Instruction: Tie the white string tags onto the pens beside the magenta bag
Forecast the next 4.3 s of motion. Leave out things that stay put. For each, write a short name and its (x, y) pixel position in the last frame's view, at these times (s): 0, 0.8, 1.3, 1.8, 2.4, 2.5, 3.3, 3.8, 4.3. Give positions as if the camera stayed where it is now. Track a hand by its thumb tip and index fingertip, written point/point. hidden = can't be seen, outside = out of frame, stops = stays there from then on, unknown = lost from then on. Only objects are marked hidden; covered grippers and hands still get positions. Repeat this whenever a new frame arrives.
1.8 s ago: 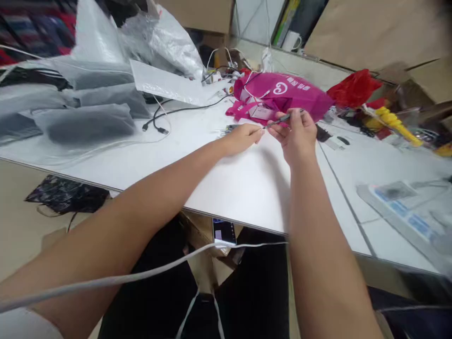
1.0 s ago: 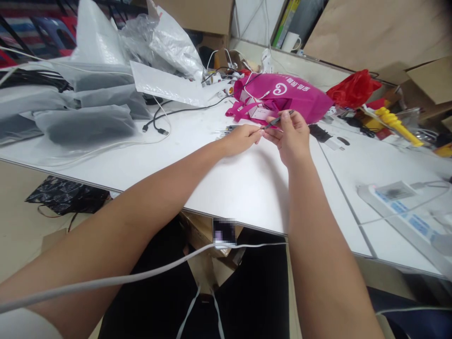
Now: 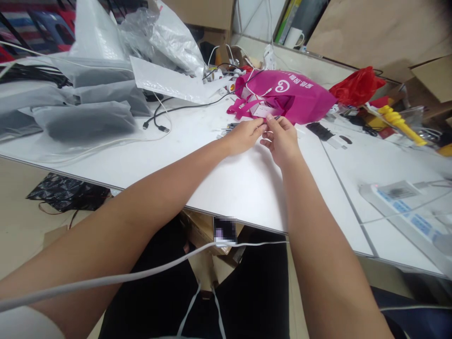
dark grey pen: (265, 122) (265, 122) (265, 121) (267, 120) (267, 129) (267, 128) (286, 119) (282, 156) hidden
left hand: (266, 127)/(262, 134) (265, 126)/(261, 132) (265, 126)/(260, 133) (269, 124)/(268, 133) (262, 142)/(263, 146) (262, 141)/(262, 145) (264, 131)/(262, 134) (247, 131)/(254, 138) (258, 136)/(260, 131)
right hand: (259, 111)/(273, 126) (261, 110)/(272, 128) (261, 112)/(266, 122) (267, 110)/(268, 121) (267, 114)/(265, 123) (268, 114)/(265, 122) (280, 116)/(276, 124) (283, 132)/(286, 127) (258, 128)/(264, 125)

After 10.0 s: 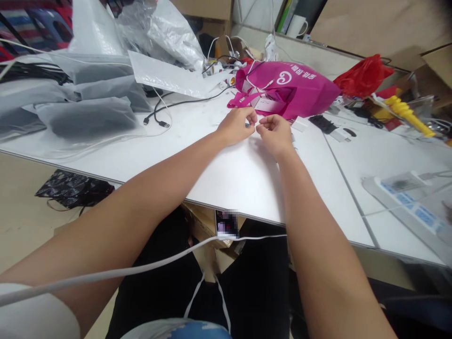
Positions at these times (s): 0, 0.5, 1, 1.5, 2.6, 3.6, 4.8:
right hand: (257, 129)/(261, 123) (258, 125)/(264, 120) (256, 126)/(263, 121) (257, 127)/(264, 119) (263, 118)/(267, 120) (268, 116)/(272, 117) (271, 115)/(273, 115)

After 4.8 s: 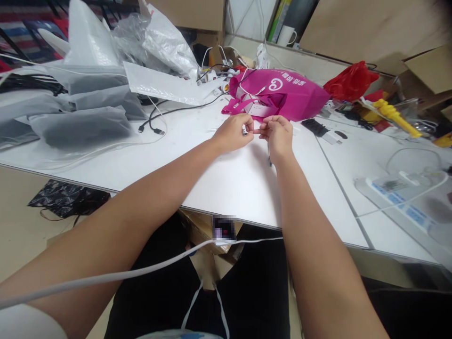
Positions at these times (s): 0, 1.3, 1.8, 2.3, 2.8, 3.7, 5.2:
left hand: (247, 136)/(251, 133) (248, 131)/(249, 129) (250, 131)/(251, 126) (247, 131)/(248, 129) (247, 129)/(248, 127) (248, 129)/(251, 130) (230, 173)/(230, 141)
right hand: (264, 121)/(266, 121) (261, 112)/(267, 119) (264, 112)/(266, 119) (262, 110)/(266, 118) (264, 112)/(266, 119) (262, 115)/(267, 119) (254, 126)/(261, 120)

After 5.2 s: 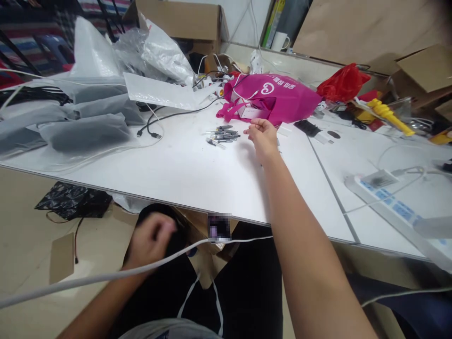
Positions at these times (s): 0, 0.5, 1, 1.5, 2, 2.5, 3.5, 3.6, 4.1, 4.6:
right hand: (247, 128)/(254, 122) (251, 131)/(255, 124) (251, 132)/(255, 126) (243, 144)/(241, 137) (231, 142)/(228, 141) (227, 141)/(223, 144) (228, 143)/(225, 142) (228, 143)/(224, 144) (230, 147)/(225, 149) (232, 147)/(225, 147)

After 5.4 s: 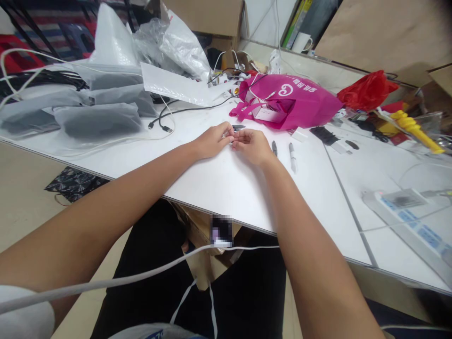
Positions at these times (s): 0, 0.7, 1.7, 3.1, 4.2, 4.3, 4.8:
thin dark pen: (230, 137) (253, 131) (256, 129) (244, 129) (239, 130) (239, 132) (241, 135)
left hand: (230, 140)/(232, 138) (260, 124)/(253, 139) (262, 126)/(258, 137) (252, 93)/(245, 123) (242, 132)/(238, 136) (240, 136)/(239, 137) (240, 144)/(242, 143)
right hand: (232, 145)/(231, 140) (254, 118)/(256, 118) (260, 115)/(260, 123) (258, 124)/(254, 128) (248, 142)/(244, 145) (248, 143)/(245, 146) (250, 143)/(248, 144)

